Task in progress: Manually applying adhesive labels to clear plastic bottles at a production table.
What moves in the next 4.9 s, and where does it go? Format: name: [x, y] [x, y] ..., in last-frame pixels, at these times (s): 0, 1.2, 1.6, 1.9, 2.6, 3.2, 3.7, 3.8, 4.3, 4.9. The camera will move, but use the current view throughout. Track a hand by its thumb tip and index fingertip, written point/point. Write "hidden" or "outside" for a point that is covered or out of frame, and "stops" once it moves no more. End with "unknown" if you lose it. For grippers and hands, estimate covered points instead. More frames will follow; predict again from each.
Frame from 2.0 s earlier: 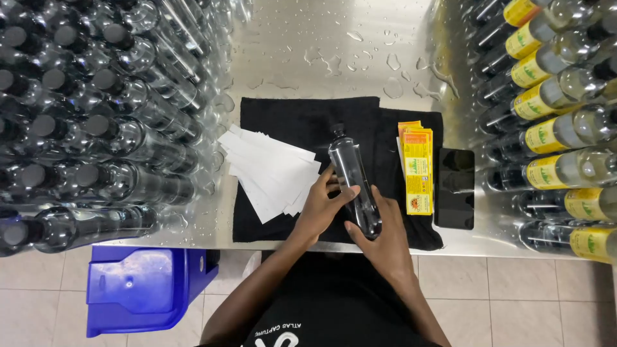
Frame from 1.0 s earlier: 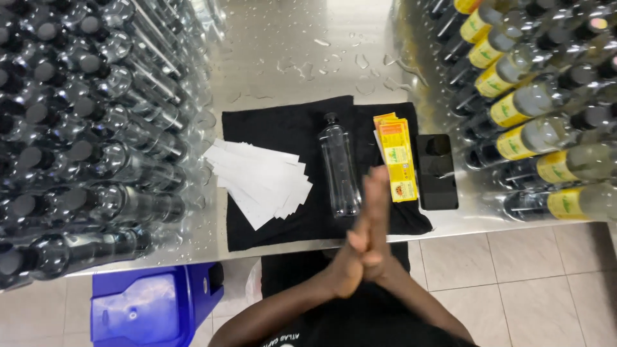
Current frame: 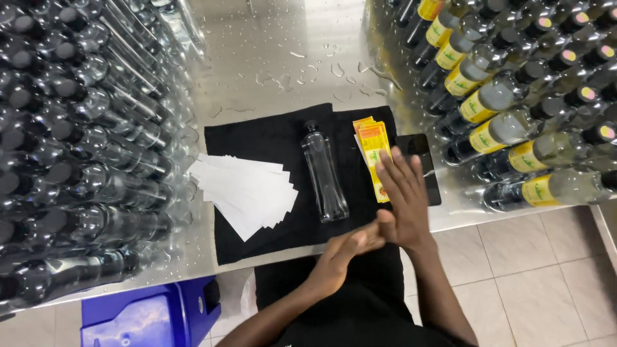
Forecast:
yellow adhesive label: [377, 158] [382, 165] [371, 187] [358, 185] [363, 201] [317, 221] [344, 208] [346, 198] [346, 203] [375, 191]
white label backing strip: hidden hidden [372, 187] [359, 185] [363, 202] [320, 219] [350, 238] [354, 227] [356, 201] [244, 187]
left hand: [363, 233]/[382, 222] [340, 205]/[347, 200] [341, 187]/[333, 165] [333, 188]/[334, 180] [356, 202]/[358, 200] [285, 183]/[286, 175] [318, 215]/[311, 202] [309, 234]/[321, 216] [330, 233]/[338, 212] [196, 172]/[208, 181]
right hand: [380, 211]/[378, 165] [392, 191]/[389, 191] [402, 199]/[409, 194] [374, 198]/[380, 188] [364, 201]/[365, 192] [365, 255]/[360, 249] [376, 199]/[376, 194] [387, 196]/[388, 191] [342, 232]/[343, 222] [423, 196]/[427, 189]

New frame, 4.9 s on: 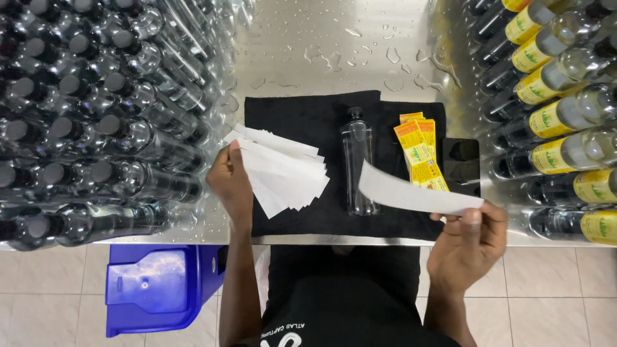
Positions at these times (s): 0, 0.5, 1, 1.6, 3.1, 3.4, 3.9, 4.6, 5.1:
clear plastic bottle with black cap: [359, 160] [359, 160] [359, 160] [359, 160] [359, 160] [359, 160] [359, 160] [359, 160] [390, 169]
yellow adhesive label: [418, 197] [358, 194] [359, 175] [372, 169] [366, 156] [366, 156] [366, 156] [361, 154] [387, 184]
left hand: [234, 144]/[244, 155] [331, 188]/[348, 178] [343, 174]/[339, 168] [349, 168]/[344, 162] [343, 153]/[342, 146] [343, 154]/[343, 146] [342, 153]/[342, 147] [343, 154]/[336, 139] [367, 183]/[355, 147]
right hand: [472, 212]/[477, 206] [380, 235]/[370, 237] [411, 197]/[407, 177] [387, 162]/[393, 169] [381, 151]/[385, 157] [380, 152]/[385, 157] [380, 153]/[385, 159] [368, 158]/[375, 164] [370, 211]/[382, 176]

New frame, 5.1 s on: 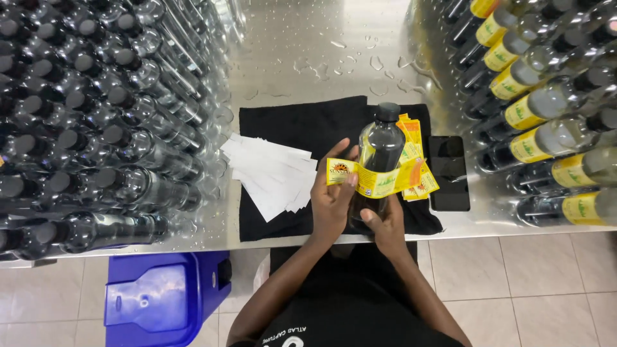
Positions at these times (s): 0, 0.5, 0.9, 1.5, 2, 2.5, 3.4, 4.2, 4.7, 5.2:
clear plastic bottle with black cap: [378, 166] [378, 183] [353, 189] [350, 193] [350, 189] [352, 190] [356, 187] [415, 220] [523, 223] [535, 182]
yellow adhesive label: [376, 180] [382, 204] [367, 220] [359, 203] [352, 202] [353, 200] [361, 194] [405, 235] [505, 224] [521, 185]
left hand: [356, 178]/[343, 146] [354, 196]/[357, 174] [344, 202]/[349, 158] [352, 193]/[344, 154] [368, 194]/[352, 155] [364, 188]/[363, 162] [384, 191]/[365, 164] [449, 253]/[422, 193] [454, 257]/[460, 214] [391, 226]/[389, 198]
right hand: [362, 208]/[372, 175] [357, 208]/[391, 182] [354, 209]/[383, 183] [374, 241]/[349, 225] [349, 236]/[356, 215] [349, 233]/[374, 202] [361, 220]/[391, 197] [413, 237]/[439, 221] [493, 223]/[525, 223] [509, 193]/[535, 201]

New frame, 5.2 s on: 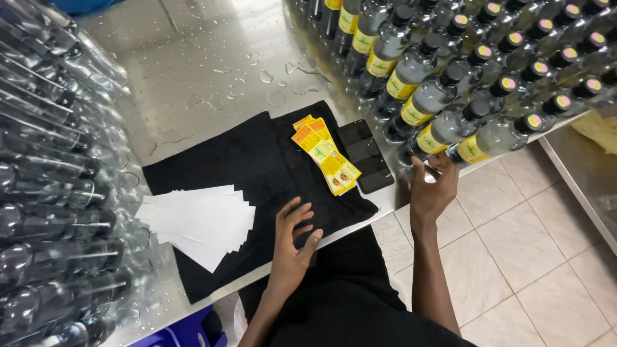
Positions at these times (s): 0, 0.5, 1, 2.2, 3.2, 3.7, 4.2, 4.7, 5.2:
clear plastic bottle with black cap: hidden hidden hidden hidden [268, 201] [262, 193] [270, 192] [262, 190] [268, 184]
yellow adhesive label: [325, 155] [324, 157] [320, 158] [336, 179] [361, 183] [349, 181] [344, 183] [339, 185] [337, 184]
white label backing strip: hidden hidden hidden hidden [360, 187] [346, 183] [341, 184] [335, 187] [333, 185]
left hand: [320, 232]/[311, 205] [295, 233]/[289, 212] [261, 222]/[255, 205] [46, 20]/[15, 30] [269, 199]/[270, 194] [272, 192]/[243, 180] [281, 192]/[258, 179] [292, 198]/[242, 176] [295, 189]/[244, 167]
right hand: [414, 158]/[436, 158] [346, 178]/[348, 168] [329, 178]/[328, 170] [362, 191]/[356, 173] [371, 202]/[375, 194] [361, 193]/[365, 187] [358, 192]/[361, 185] [355, 196]/[358, 187] [352, 195]/[355, 185]

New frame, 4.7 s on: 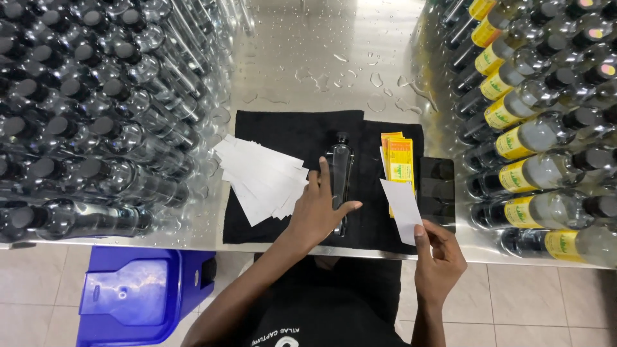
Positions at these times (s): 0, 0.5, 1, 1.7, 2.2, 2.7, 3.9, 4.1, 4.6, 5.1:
yellow adhesive label: [403, 211] [402, 209] [378, 202] [373, 217] [369, 243] [329, 215] [329, 219] [343, 201] [383, 181] [324, 200]
white label backing strip: [403, 211] [402, 209] [379, 203] [376, 217] [371, 243] [332, 212] [316, 214] [268, 172] [259, 166] [259, 166]
left hand: [358, 201]/[321, 159] [363, 195]/[327, 153] [342, 182]/[341, 160] [355, 211]/[361, 206] [351, 214]/[359, 205] [319, 194]/[308, 170] [295, 204]/[317, 204] [239, 155]/[246, 178] [277, 171]/[286, 168] [307, 192]/[305, 183]
right hand: [419, 229]/[425, 222] [417, 227]/[423, 220] [392, 222]/[399, 208] [362, 218]/[368, 200] [388, 215]/[388, 213] [408, 237]/[407, 229] [339, 238]/[339, 228] [379, 229]/[382, 217] [385, 223]/[383, 220] [357, 243]/[340, 239]

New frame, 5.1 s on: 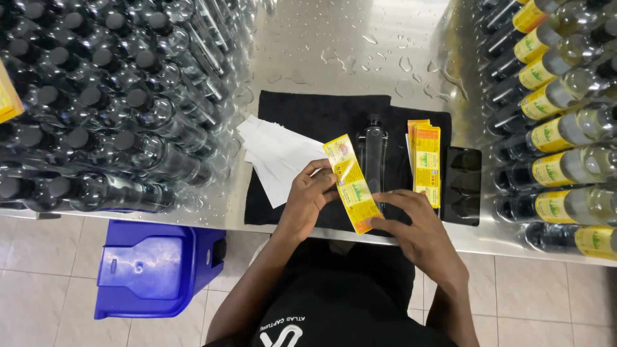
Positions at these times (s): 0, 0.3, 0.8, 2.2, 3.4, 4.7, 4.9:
yellow adhesive label: [353, 184] [358, 184] [377, 198] [386, 164] stops
left hand: [337, 175]/[333, 166] [336, 174]/[330, 168] [357, 196]/[357, 186] [365, 161]/[361, 150] stops
right hand: [385, 228]/[370, 223] [398, 218]/[397, 198] [391, 216]/[391, 210] [394, 159]/[402, 161] [394, 161]/[398, 163] stops

